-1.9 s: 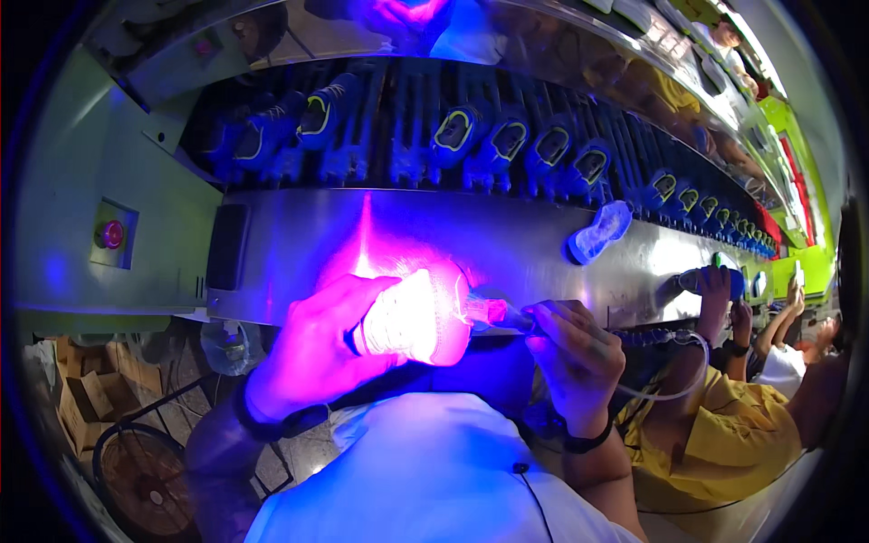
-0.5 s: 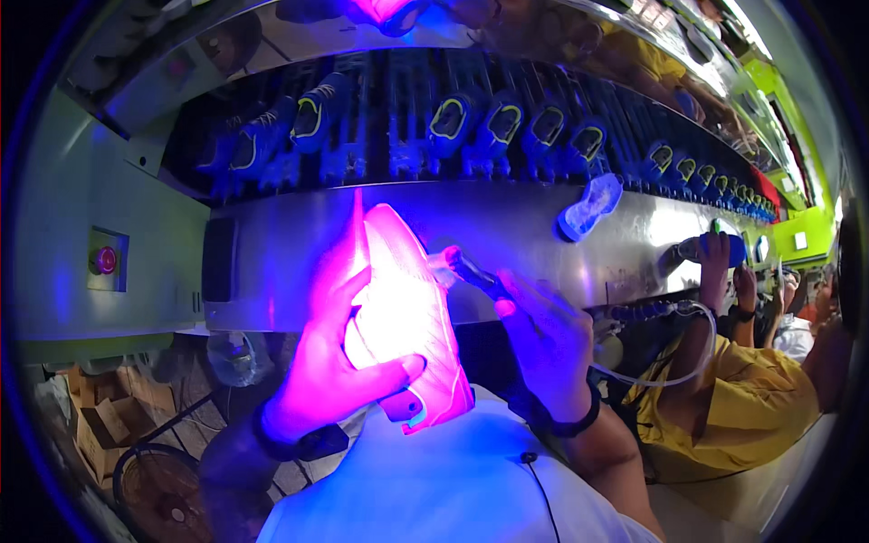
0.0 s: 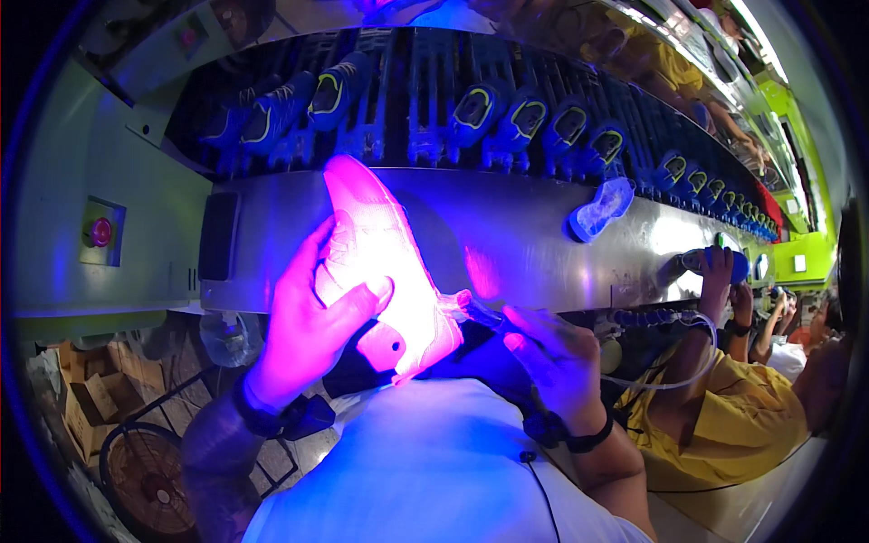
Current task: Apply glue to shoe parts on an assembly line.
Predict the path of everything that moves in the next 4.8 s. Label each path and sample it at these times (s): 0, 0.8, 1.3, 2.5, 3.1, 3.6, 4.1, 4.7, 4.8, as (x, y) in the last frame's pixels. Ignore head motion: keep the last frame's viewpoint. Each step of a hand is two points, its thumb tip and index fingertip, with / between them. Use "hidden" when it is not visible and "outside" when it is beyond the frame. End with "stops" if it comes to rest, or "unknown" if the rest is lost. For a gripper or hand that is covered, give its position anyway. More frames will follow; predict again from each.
glue brush with hose: (482, 314) (487, 279) (478, 284) (489, 224) (500, 230) (494, 232) (372, 244) (407, 252) (411, 271)
blue shoe upper on last: (386, 271) (400, 287) (392, 302) (416, 102) (408, 107) stops
blue shoe upper on last: (274, 115) (274, 115) (274, 115) (274, 115) (274, 115) (263, 104) (276, 324) (308, 386) (302, 381)
left hand: (379, 284)/(343, 219) (339, 265)/(375, 264) (335, 293)/(399, 322) (412, 126)/(396, 85) (377, 111)/(357, 96) (283, 131)/(256, 99) (263, 288)/(287, 219) (303, 398)/(329, 422) (294, 394)/(326, 416)
right hand: (507, 341)/(508, 309) (530, 297)/(520, 270) (514, 295)/(510, 274) (497, 245)/(500, 228) (506, 252)/(505, 240) (427, 184)/(422, 162) (387, 279)/(388, 241) (437, 294)/(439, 246) (438, 313)/(441, 268)

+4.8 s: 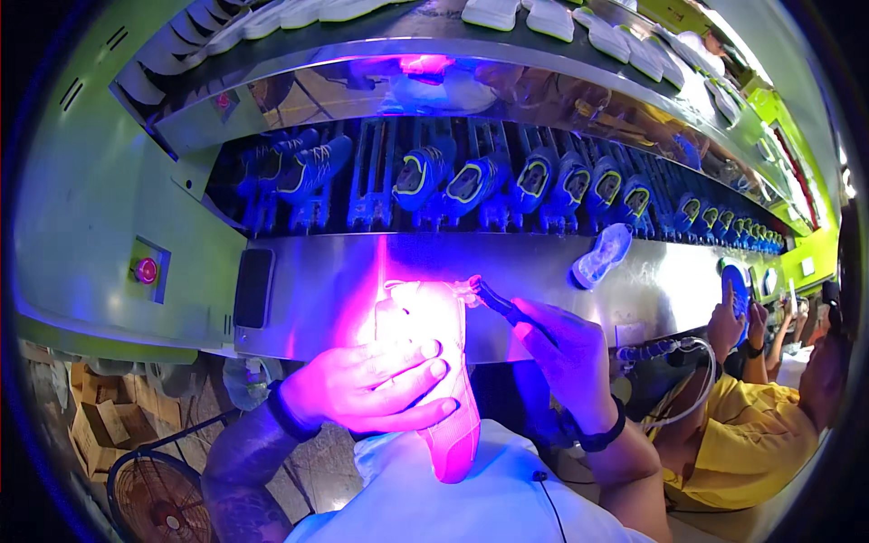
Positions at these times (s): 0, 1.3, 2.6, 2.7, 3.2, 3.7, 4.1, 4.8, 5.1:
glue brush with hose: (500, 304) (479, 365) (472, 329) (471, 332) (458, 315) (450, 357) (437, 326) (434, 346) (424, 333)
blue shoe upper on last: (434, 372) (407, 336) (396, 318) (391, 329) (398, 346) (376, 342) (368, 348) (340, 312) (339, 318)
left hand: (411, 391)/(447, 399) (381, 347)/(401, 337) (381, 349)/(381, 290) (383, 358)/(382, 297) (398, 408)/(391, 344) (391, 387)/(385, 327) (372, 385)/(354, 312) (328, 308)/(324, 276) (309, 296)/(337, 288)
right hand: (518, 331)/(519, 302) (496, 390)/(494, 358) (493, 350)/(494, 323) (491, 351)/(490, 325) (469, 342)/(474, 312) (458, 381)/(461, 352) (449, 353)/(448, 332) (450, 371)/(448, 345) (451, 356)/(443, 331)

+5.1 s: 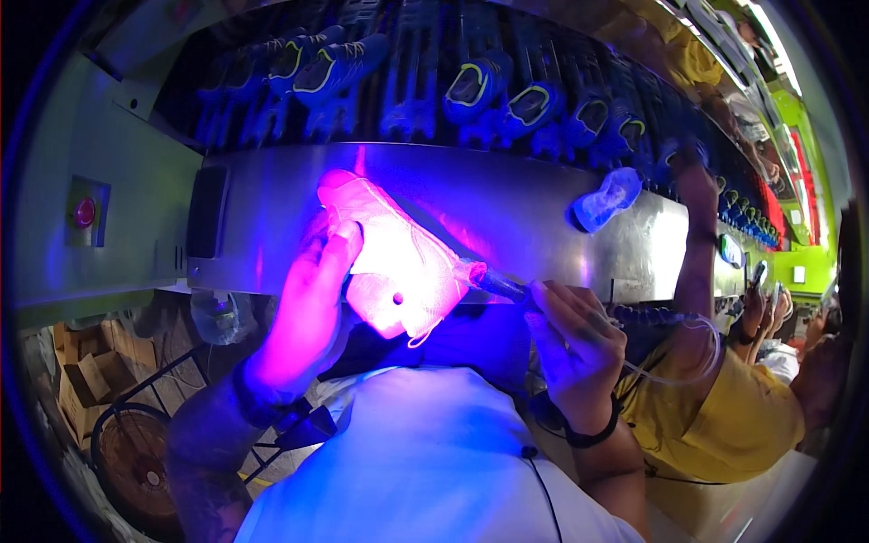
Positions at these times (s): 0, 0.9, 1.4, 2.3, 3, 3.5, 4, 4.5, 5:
glue brush with hose: (501, 285) (487, 288) (440, 275) (499, 228) (488, 219) (447, 219) (359, 203) (360, 283) (359, 289)
blue shoe upper on last: (395, 261) (392, 301) (367, 302) (350, 74) stops
blue shoe upper on last: (335, 67) (335, 67) (335, 67) (335, 67) (272, 74) (227, 197) (239, 328) (238, 303) (235, 297)
left hand: (341, 224)/(372, 214) (331, 292)/(398, 317) (323, 292)/(384, 324) (412, 75)/(395, 63) (325, 65)/(308, 46) (287, 225)/(263, 170) (262, 343)/(267, 348) (255, 318)/(260, 322) (257, 303)/(257, 303)
right hand: (530, 317)/(533, 286) (522, 305)/(522, 281) (465, 286)/(464, 253) (502, 246)/(505, 231) (492, 239)/(491, 224) (452, 242)/(459, 218) (387, 242)/(390, 199) (376, 322)/(380, 286) (381, 319)/(381, 278)

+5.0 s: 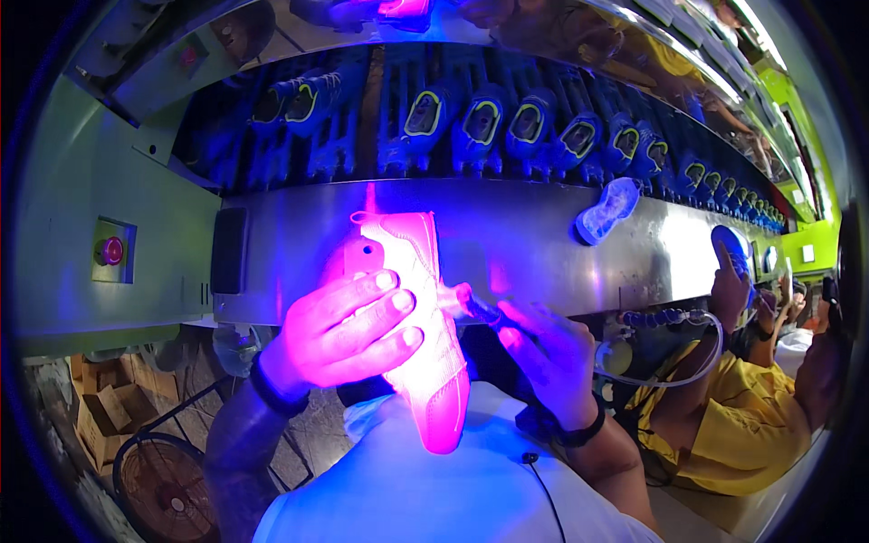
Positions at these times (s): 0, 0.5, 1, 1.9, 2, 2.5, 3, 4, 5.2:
glue brush with hose: (483, 310) (487, 329) (493, 307) (469, 276) (468, 276) (464, 337) (439, 315) (424, 285) (402, 238)
blue shoe upper on last: (418, 326) (399, 290) (398, 277) (386, 300) (385, 301) (368, 298) (338, 290) (322, 284) (284, 277)
left hand: (391, 330)/(413, 329) (366, 305)/(390, 271) (364, 304)/(373, 238) (389, 376)/(390, 316) (390, 376)/(391, 316) (374, 357)/(372, 280) (342, 327)/(324, 255) (276, 264)/(329, 263) (307, 328)/(287, 239)
right hand: (504, 332)/(503, 299) (506, 357)/(505, 322) (503, 335)/(511, 308) (480, 310)/(486, 270) (479, 311)/(485, 271) (476, 354)/(480, 322) (457, 341)/(455, 318) (464, 315)/(451, 280) (415, 273)/(422, 238)

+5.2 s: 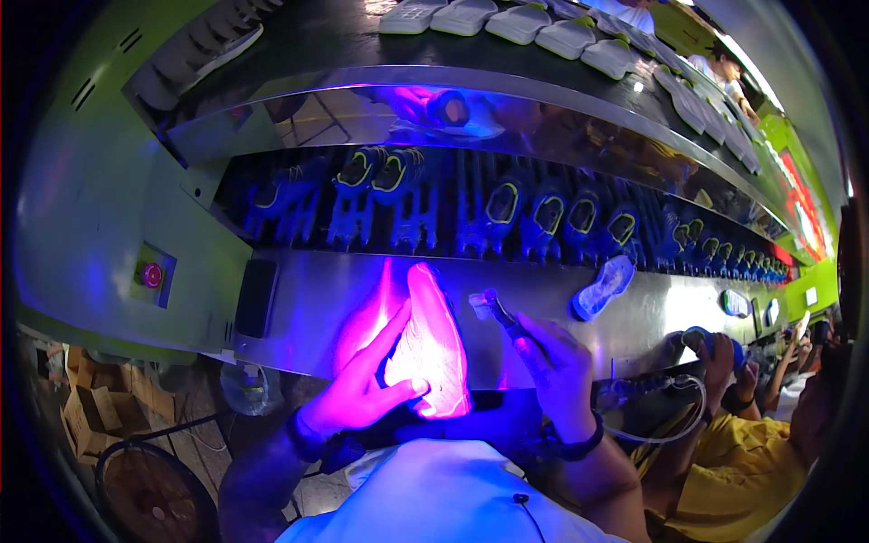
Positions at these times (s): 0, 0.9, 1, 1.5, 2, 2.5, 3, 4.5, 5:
glue brush with hose: (504, 318) (497, 332) (500, 334) (513, 315) (508, 321) (507, 326) (403, 304) (413, 411) (398, 396)
blue shoe upper on last: (430, 345) (415, 354) (420, 355) (454, 196) (450, 207) stops
blue shoe upper on last: (358, 166) (358, 166) (358, 166) (358, 166) (358, 166) (327, 190) (296, 353) (320, 377) (301, 376)
left hand: (424, 384)/(407, 308) (381, 403)/(404, 323) (383, 403)/(408, 325) (453, 215)/(442, 181) (413, 196)/(412, 170) (359, 193)/(347, 161) (304, 318)/(326, 295) (327, 389)/(334, 396) (312, 379)/(317, 378)
right hand: (513, 345)/(518, 318) (514, 350)/(512, 324) (507, 351)/(505, 326) (514, 334)/(516, 320) (513, 332)/(516, 320) (508, 334)/(511, 323) (414, 335)/(412, 304) (425, 430)/(427, 399) (414, 420)/(414, 387)

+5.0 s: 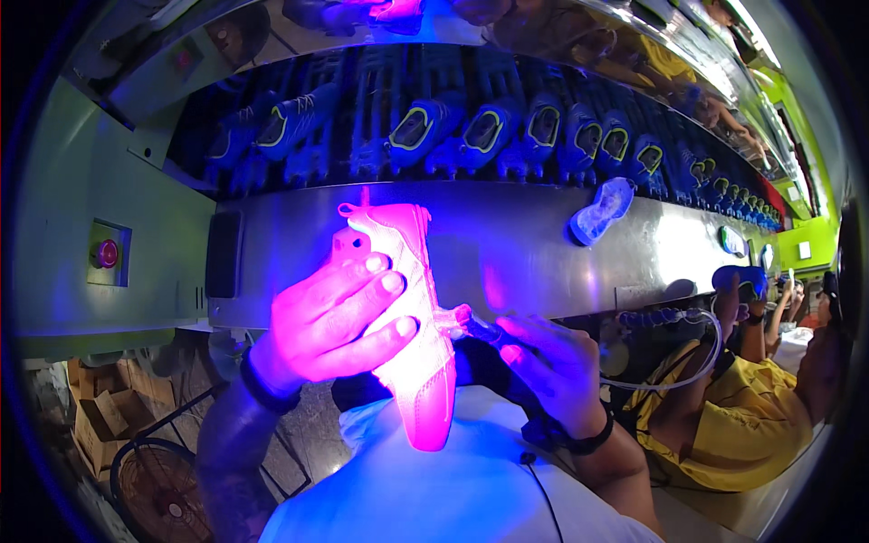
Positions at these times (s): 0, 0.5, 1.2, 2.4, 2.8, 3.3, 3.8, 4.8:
glue brush with hose: (482, 329) (484, 331) (474, 306) (440, 301) (424, 329) (428, 311) (405, 298) (406, 319)
blue shoe upper on last: (411, 320) (367, 281) (333, 286) (322, 319) (268, 299) (265, 291) (281, 310) (291, 336)
left hand: (381, 324)/(405, 321) (370, 296)/(379, 250) (363, 335)/(363, 255) (362, 370)/(339, 281) (326, 322)/(299, 248) (289, 278)/(301, 254) (266, 293)/(328, 305) (294, 336)/(342, 354)
right hand: (501, 352)/(501, 316) (497, 360)/(498, 323) (497, 320)/(494, 290) (459, 332)/(458, 302) (444, 354)/(442, 321) (455, 341)/(448, 309) (455, 314)/(425, 285) (414, 338)/(406, 314)

